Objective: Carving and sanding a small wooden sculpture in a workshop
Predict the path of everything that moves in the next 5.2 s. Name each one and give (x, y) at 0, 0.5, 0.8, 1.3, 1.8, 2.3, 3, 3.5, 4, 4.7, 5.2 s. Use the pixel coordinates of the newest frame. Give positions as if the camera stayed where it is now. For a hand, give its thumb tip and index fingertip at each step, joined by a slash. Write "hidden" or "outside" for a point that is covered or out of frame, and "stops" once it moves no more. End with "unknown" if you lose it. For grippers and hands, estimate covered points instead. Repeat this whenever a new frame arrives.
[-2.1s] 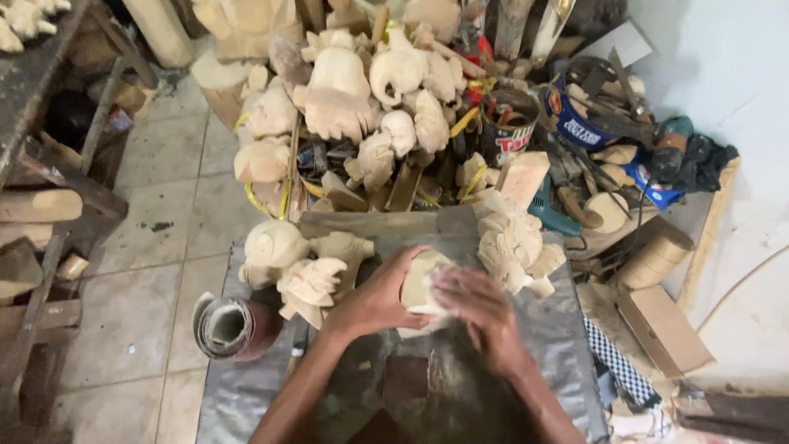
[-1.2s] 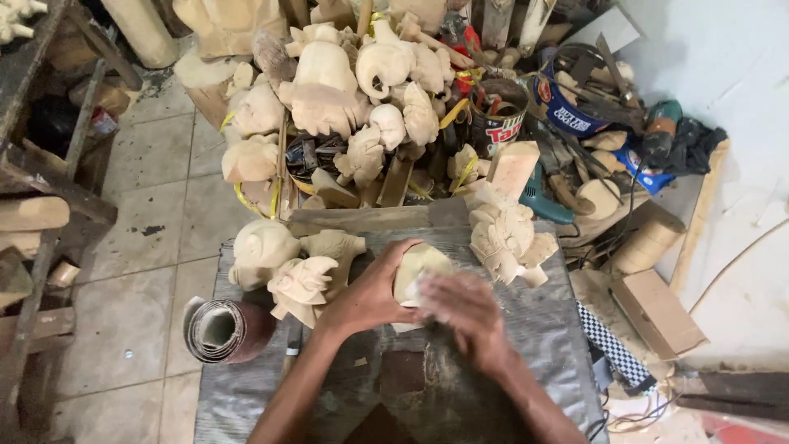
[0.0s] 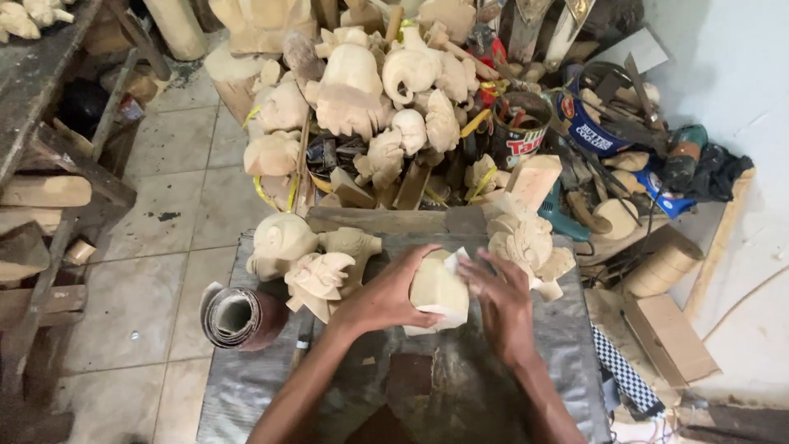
small folded whitish sandpaper piece: (456, 261) (450, 272) (453, 259) (450, 270) (451, 261) (444, 278) (453, 279) (463, 265) (448, 269) stops
left hand: (442, 329)/(440, 246) (438, 328)/(440, 246) (439, 328)/(440, 247) (438, 330)/(437, 245) (442, 326)/(438, 244) (443, 329)/(440, 245) (444, 333)/(441, 248) (456, 321)/(442, 242) (445, 311)/(439, 244) (438, 320)/(433, 245) (442, 315)/(434, 241)
right hand: (453, 301)/(456, 281) (454, 303)/(448, 285) (460, 303)/(453, 281) (480, 311)/(449, 283) (460, 290)/(451, 276) (446, 305)/(445, 284) (450, 306)/(452, 287) (467, 296)/(464, 279) (456, 303)/(451, 296) (446, 310)/(442, 284) (450, 302)/(444, 293)

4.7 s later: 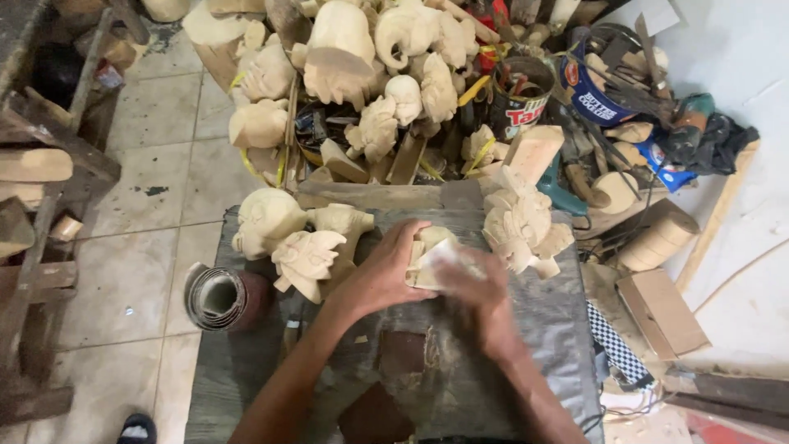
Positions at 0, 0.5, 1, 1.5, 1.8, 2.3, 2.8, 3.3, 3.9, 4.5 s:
small folded whitish sandpaper piece: (436, 257) (441, 253) (436, 257) (441, 248) (453, 241) (450, 240) (455, 246) (457, 243) (452, 240) (442, 248)
left hand: (432, 302)/(427, 225) (436, 297)/(428, 220) (437, 297)/(427, 221) (432, 294)/(422, 219) (433, 291)/(421, 216) (435, 289)/(432, 220) (442, 291)/(437, 220) (446, 288)/(431, 224) (449, 295)/(431, 233) (449, 285)/(430, 233)
right hand: (440, 293)/(436, 266) (444, 284)/(438, 275) (446, 283)/(436, 268) (453, 275)/(444, 257) (462, 268)/(455, 251) (461, 267)/(453, 255) (469, 270)/(461, 256) (471, 266)/(461, 251) (464, 267)/(457, 251) (457, 273)/(449, 255)

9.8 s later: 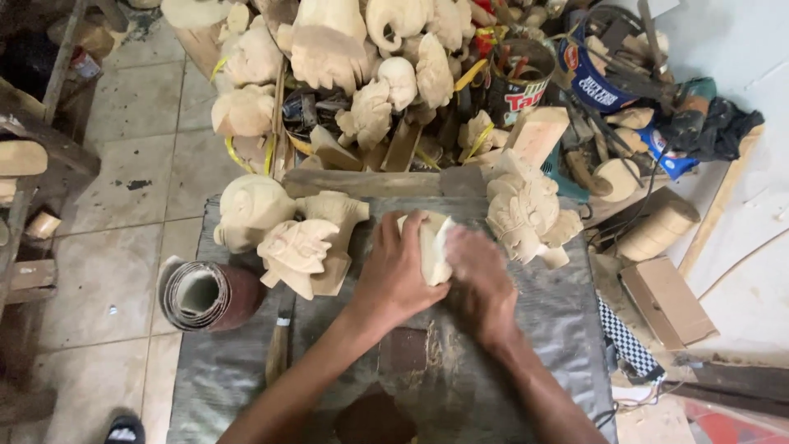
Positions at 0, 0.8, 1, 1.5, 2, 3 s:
small folded whitish sandpaper piece: (443, 241) (456, 219) (453, 217) (473, 222) (437, 231) (442, 232)
left hand: (440, 286)/(422, 218) (442, 282)/(422, 218) (442, 282)/(420, 218) (444, 287)/(417, 216) (453, 297)/(422, 216) (455, 291)/(420, 219)
right hand: (448, 268)/(440, 250) (463, 248)/(456, 227) (468, 245)/(459, 224) (492, 240)/(477, 220) (460, 249)/(441, 230) (469, 245)/(451, 231)

